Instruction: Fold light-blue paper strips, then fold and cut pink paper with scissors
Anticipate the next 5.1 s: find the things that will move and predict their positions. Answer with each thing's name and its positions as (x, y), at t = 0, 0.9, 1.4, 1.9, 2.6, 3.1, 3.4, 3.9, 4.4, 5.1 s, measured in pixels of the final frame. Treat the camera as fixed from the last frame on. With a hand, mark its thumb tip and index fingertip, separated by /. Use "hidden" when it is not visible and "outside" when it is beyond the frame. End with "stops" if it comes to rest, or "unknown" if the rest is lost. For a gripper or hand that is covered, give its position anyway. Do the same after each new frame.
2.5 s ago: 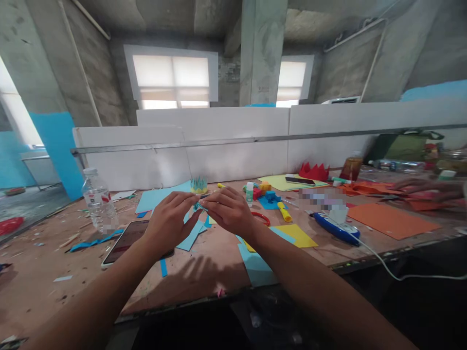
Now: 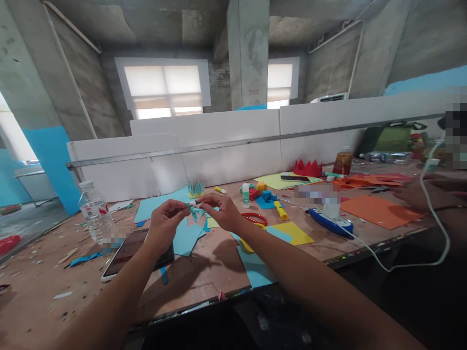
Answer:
small folded light-blue paper strip: (194, 207) (193, 211) (195, 213) stops
left hand: (190, 209)/(185, 207) (191, 216)/(193, 213) (193, 217)/(194, 215) (197, 221)/(199, 218) (196, 218)/(198, 222) (194, 215)/(197, 218) (196, 218)/(195, 215) (199, 218)/(198, 221) stops
right hand: (201, 206)/(197, 204) (195, 220)/(191, 207) (198, 217)/(194, 214) (195, 214)/(195, 212) (196, 219)/(194, 202) (198, 216)/(192, 218) (197, 213)/(191, 205) (194, 216)/(193, 215) (197, 211)/(198, 220) (195, 214)/(198, 218)

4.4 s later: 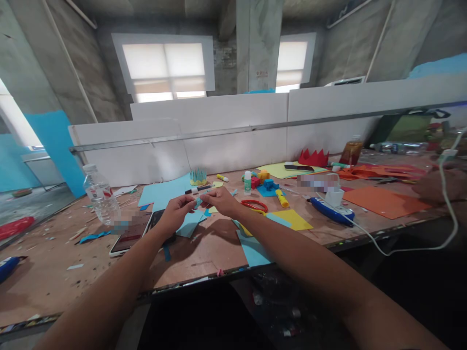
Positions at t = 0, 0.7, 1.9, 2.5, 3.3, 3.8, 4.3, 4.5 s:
left hand: (199, 201)/(200, 204) (201, 203)/(200, 203) (198, 202)/(196, 202) (198, 201)/(198, 201) (191, 199)/(193, 194) (197, 202)/(195, 193) (196, 202)/(196, 198) (195, 203)/(198, 198)
right hand: (199, 196)/(200, 205) (197, 199)/(200, 203) (198, 197)/(195, 197) (197, 200)/(194, 199) (199, 200)/(198, 194) stops

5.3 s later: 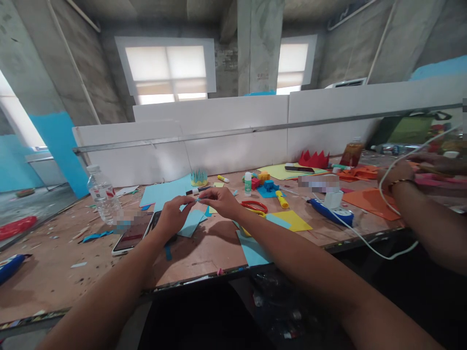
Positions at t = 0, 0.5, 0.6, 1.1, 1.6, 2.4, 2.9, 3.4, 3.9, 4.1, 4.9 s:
left hand: (193, 202)/(196, 202) (193, 201)/(194, 201) (193, 201)/(194, 201) (194, 204)/(196, 203) (197, 207)/(199, 202) (196, 210)/(200, 190) (194, 210)/(200, 200) stops
right hand: (199, 201)/(198, 198) (200, 201)/(199, 199) (200, 200)/(199, 195) (201, 199)/(197, 195) (202, 199)/(198, 195) (201, 203)/(201, 194) (200, 203)/(203, 199) (198, 217)/(192, 196) (201, 211)/(195, 198) (202, 208)/(197, 200) (199, 207)/(196, 200)

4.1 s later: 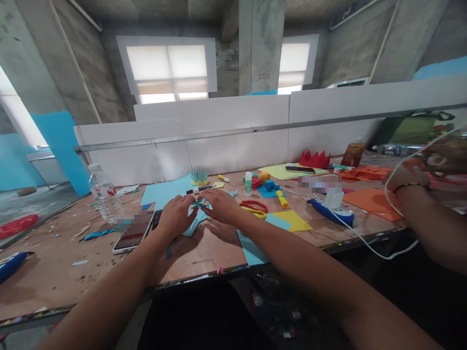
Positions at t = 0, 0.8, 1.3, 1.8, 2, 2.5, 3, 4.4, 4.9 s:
small folded light-blue paper strip: (198, 205) (196, 204) (197, 199) (197, 200) (197, 200) (197, 200) (198, 198) (197, 198) (193, 197)
left hand: (195, 207)/(196, 202) (194, 208)/(198, 201) (198, 202)/(198, 194) (197, 200)/(198, 201) (197, 200)/(197, 201) (199, 202)/(199, 201) (200, 205)/(197, 198) (200, 203)/(195, 195) (195, 197)/(191, 192)
right hand: (202, 207)/(197, 199) (200, 207)/(196, 199) (201, 205)/(197, 193) (205, 200)/(196, 195) (204, 199)/(197, 193) (202, 198)/(201, 186) (202, 195)/(207, 191) (199, 203)/(193, 195) (197, 199)/(194, 195)

